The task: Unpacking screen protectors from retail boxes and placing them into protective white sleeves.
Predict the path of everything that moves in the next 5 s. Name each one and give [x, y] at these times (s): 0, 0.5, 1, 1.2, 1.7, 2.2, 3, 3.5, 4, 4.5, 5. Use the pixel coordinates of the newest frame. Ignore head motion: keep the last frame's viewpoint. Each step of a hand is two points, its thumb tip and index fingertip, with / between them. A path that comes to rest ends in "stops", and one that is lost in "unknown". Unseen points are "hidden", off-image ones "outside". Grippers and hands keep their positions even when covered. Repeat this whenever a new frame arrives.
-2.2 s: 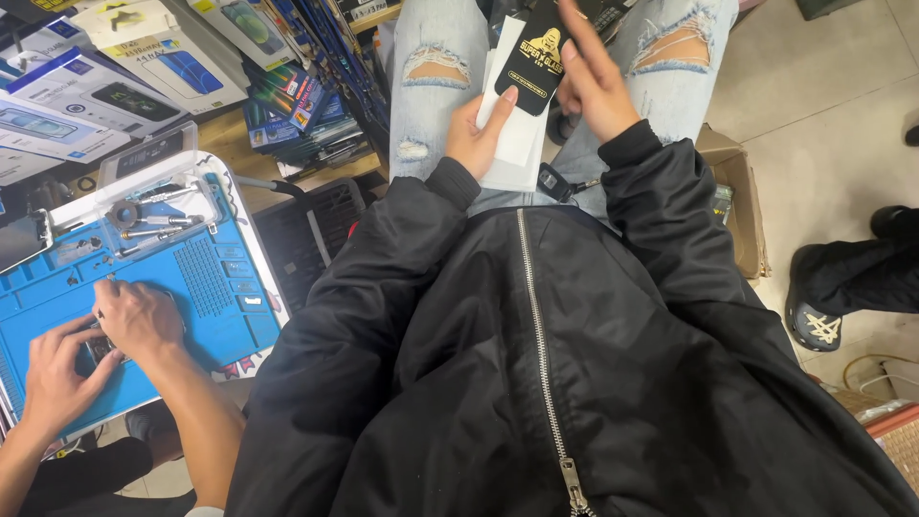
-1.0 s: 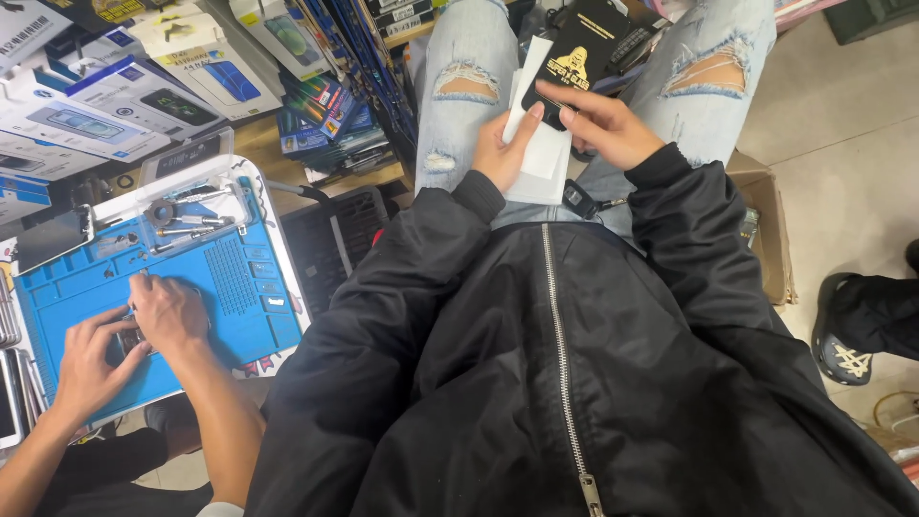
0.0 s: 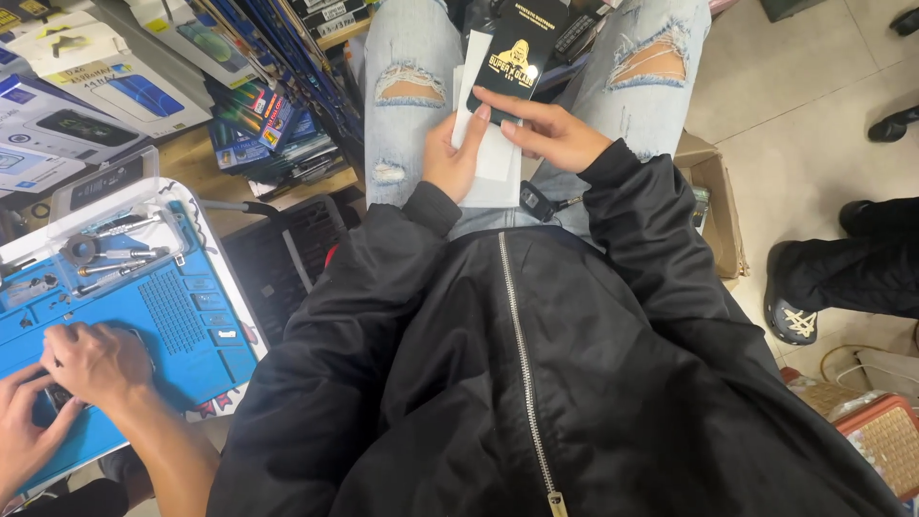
black screen protector with gold print: [517, 57] [531, 71] [504, 46] [498, 38] [503, 50] [536, 68] [531, 61] [524, 60] [531, 65] [517, 57] [524, 61]
left hand: [487, 112]/[496, 129] [497, 118]/[504, 136] [475, 103]/[486, 113] [479, 94]/[491, 118] [481, 95]/[489, 122] [496, 116]/[508, 118] [495, 111]/[493, 140] [490, 111]/[505, 114] stops
right hand: [507, 125]/[480, 90] [568, 51]/[572, 1] [508, 120]/[489, 71] [511, 132]/[485, 104] [517, 124]/[497, 121] [578, 45]/outside [523, 101]/[493, 80] [534, 78]/[524, 28] [548, 66]/[517, 48] [524, 98]/[505, 55] [558, 59]/[522, 47]

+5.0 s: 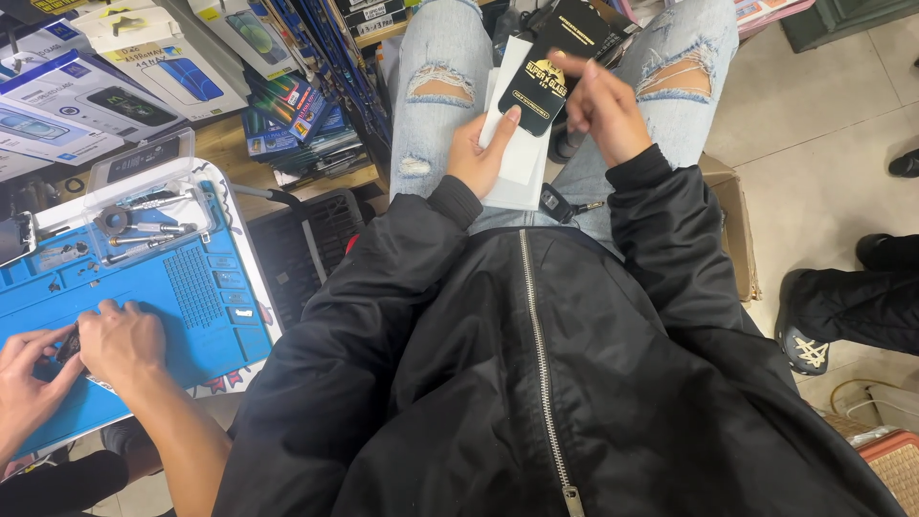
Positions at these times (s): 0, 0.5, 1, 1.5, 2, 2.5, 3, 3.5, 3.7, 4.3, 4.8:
black screen protector with gold print: [554, 68] [535, 57] [537, 54] [564, 75] [556, 70] [559, 65] [560, 94] [614, 44] [608, 47] [595, 47] [577, 67]
white protective sleeve: [518, 138] [510, 131] [510, 128] [523, 143] [518, 140] [521, 139] [528, 152] [528, 160] stops
stack of white sleeves: [514, 194] [511, 186] [512, 186] [515, 200] [513, 196] [514, 194] [506, 88] [515, 88] [515, 89] [509, 89] [508, 90]
left hand: [514, 112]/[526, 120] [503, 104]/[513, 105] [506, 101]/[514, 112] [524, 119]/[535, 131] [518, 116]/[514, 144] [520, 113]/[530, 112] [518, 109]/[534, 105] [530, 121]/[538, 123] [531, 121]/[536, 134] [532, 124]/[540, 127] [531, 121]/[540, 127]
right hand: [588, 66]/[553, 54] [555, 95]/[538, 58] [547, 109]/[518, 114] [591, 59]/[606, 6] [537, 123]/[510, 94] [599, 55]/[624, 31] [563, 86]/[556, 80] [618, 47]/[631, 27] [610, 48]/[624, 35] [599, 54]/[612, 36] [580, 66]/[580, 45]

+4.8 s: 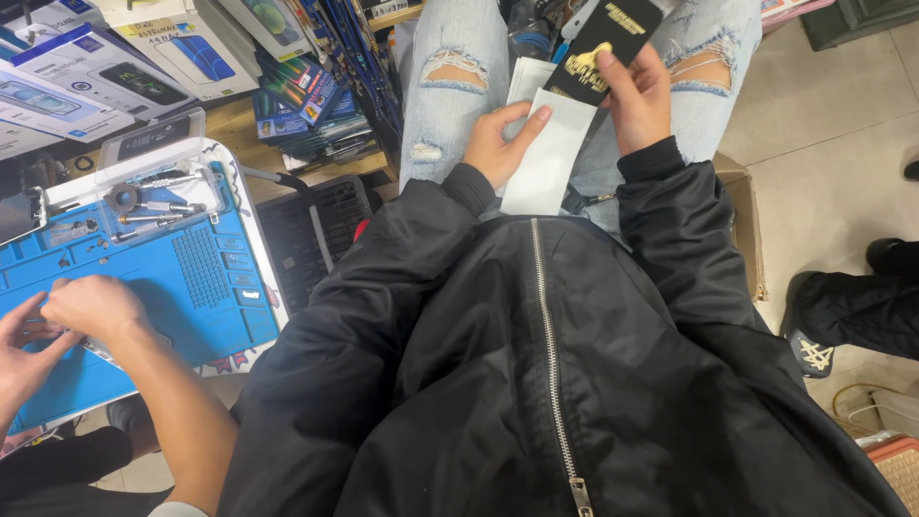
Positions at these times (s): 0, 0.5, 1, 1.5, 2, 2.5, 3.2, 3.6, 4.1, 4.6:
black screen protector with gold print: [597, 59] [601, 53] [599, 56] [590, 66] [569, 66] [589, 43] hidden hidden hidden hidden
white protective sleeve: [549, 152] [550, 137] [550, 139] [548, 140] [544, 137] [559, 100] [571, 84] [754, 87] [696, 256] hidden
stack of white sleeves: [526, 80] [527, 84] [527, 85] [526, 84] [520, 83] [527, 177] [530, 177] [542, 162] [540, 151] [546, 154]
left hand: [548, 113]/[557, 119] [551, 119]/[559, 119] [551, 119]/[559, 116] [551, 118]/[558, 118] [545, 113]/[554, 109] [549, 118]/[556, 122] [545, 111]/[553, 126] [526, 102]/[564, 128] [530, 100]/[565, 129] [537, 103]/[566, 130]
right hand: [600, 58]/[601, 36] [604, 55]/[611, 32] [599, 56]/outside [612, 48]/[641, 3] [571, 83]/[584, 39] [586, 68]/[597, 36] [577, 84]/[578, 76] [785, 71]/[780, 56] [697, 259]/[714, 250] [643, 243]/[636, 246]

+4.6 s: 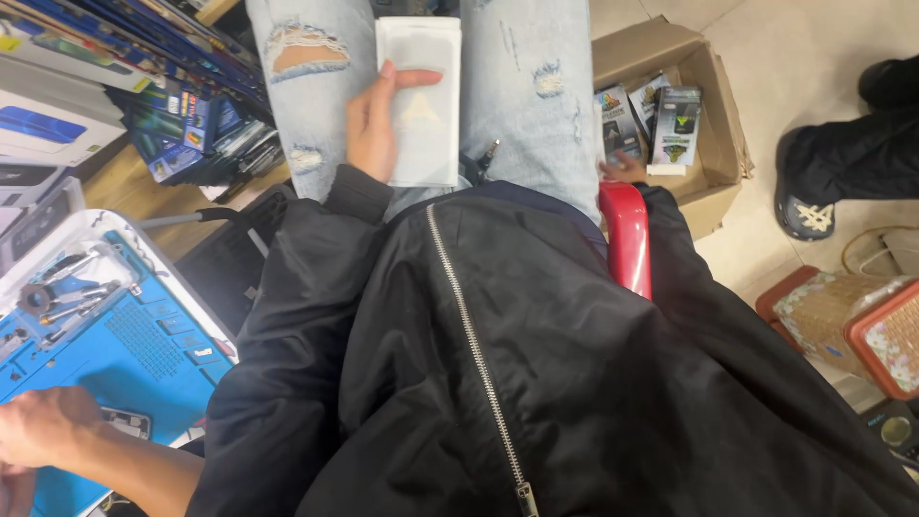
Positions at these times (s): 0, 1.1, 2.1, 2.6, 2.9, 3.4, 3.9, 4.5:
stack of white sleeves: [419, 121] [367, 90] [417, 149] stops
white protective sleeve: [419, 103] [409, 79] [417, 52] [418, 50] [423, 41] [430, 42] [418, 37] [399, 84]
black screen protector with gold print: hidden hidden hidden hidden hidden outside outside [424, 16]
left hand: [381, 66]/[435, 82] [387, 75]/[344, 23] [411, 89]/[424, 90] [413, 87]/[417, 117] [411, 87]/[428, 114] [409, 84]/[416, 127] [390, 78]/[416, 84] [401, 82]/[423, 83]
right hand: [609, 151]/[602, 156] [408, 5]/[433, 8] outside outside outside outside outside outside

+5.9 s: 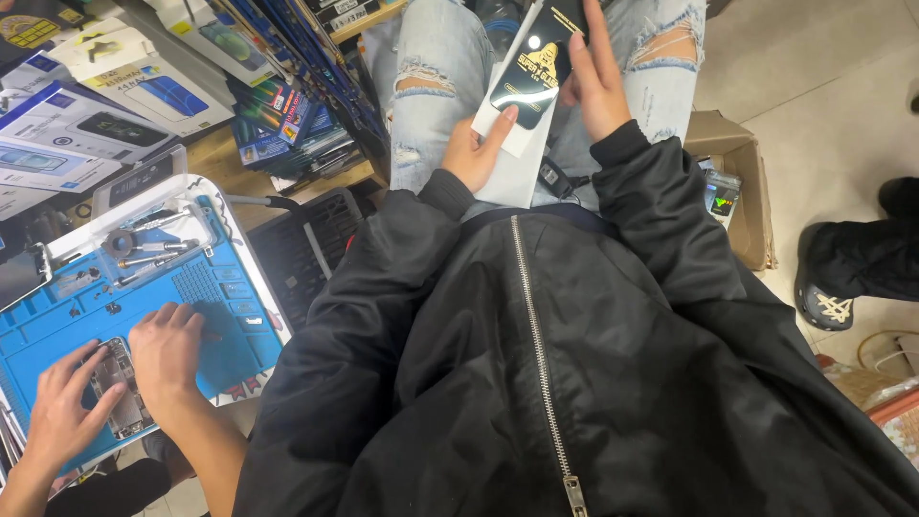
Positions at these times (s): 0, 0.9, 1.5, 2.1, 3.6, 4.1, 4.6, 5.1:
white protective sleeve: [514, 118] [507, 120] [498, 114] [505, 119] [494, 108] [483, 101] [503, 117] [493, 115]
black screen protector with gold print: [540, 62] [535, 68] [525, 60] [541, 65] [519, 55] [508, 47] [540, 62] [524, 61]
left hand: [513, 113]/[523, 125] [511, 112]/[522, 113] [503, 108]/[514, 114] [512, 113]/[520, 127] [500, 105]/[510, 118] [492, 100]/[504, 118] [512, 111]/[520, 126] [504, 108]/[516, 116]
right hand: [575, 42]/outside [585, 37]/[556, 20] [519, 97]/[503, 54] [555, 58]/[520, 55] [546, 69]/[540, 19] [539, 81]/[500, 95] [610, 26]/[579, 6] [531, 79]/[525, 29]

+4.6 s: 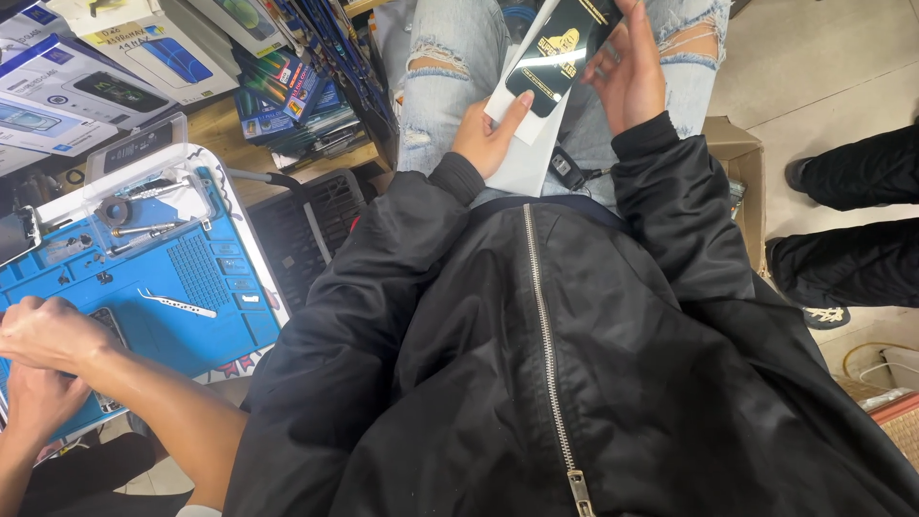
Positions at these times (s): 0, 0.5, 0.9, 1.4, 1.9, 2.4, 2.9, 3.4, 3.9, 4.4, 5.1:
white protective sleeve: [518, 103] [508, 101] [505, 95] [515, 97] [525, 105] [524, 103] [522, 101] [513, 98] [518, 99] [498, 86] [503, 91]
black screen protector with gold print: [560, 49] [544, 47] [541, 39] [551, 43] [561, 54] [560, 54] [561, 52] [550, 43] [551, 44] [526, 21] [536, 30]
left hand: [528, 98]/[534, 115] [520, 94]/[531, 104] [517, 91]/[520, 118] [523, 93]/[522, 120] [530, 100]/[538, 114] [528, 100]/[535, 117] [527, 99]/[536, 116] [521, 93]/[522, 121] [522, 95]/[531, 113] [505, 82]/[515, 102] [509, 85]/[519, 95]
right hand: [636, 15]/outside [552, 65]/[548, 12] [535, 97]/[508, 66] [552, 71]/[518, 76] [598, 27]/[578, 0] [560, 57]/[555, 10] [577, 42]/[561, 8] [539, 89]/[513, 76] [578, 38]/outside [538, 106]/[514, 73] [555, 66]/outside

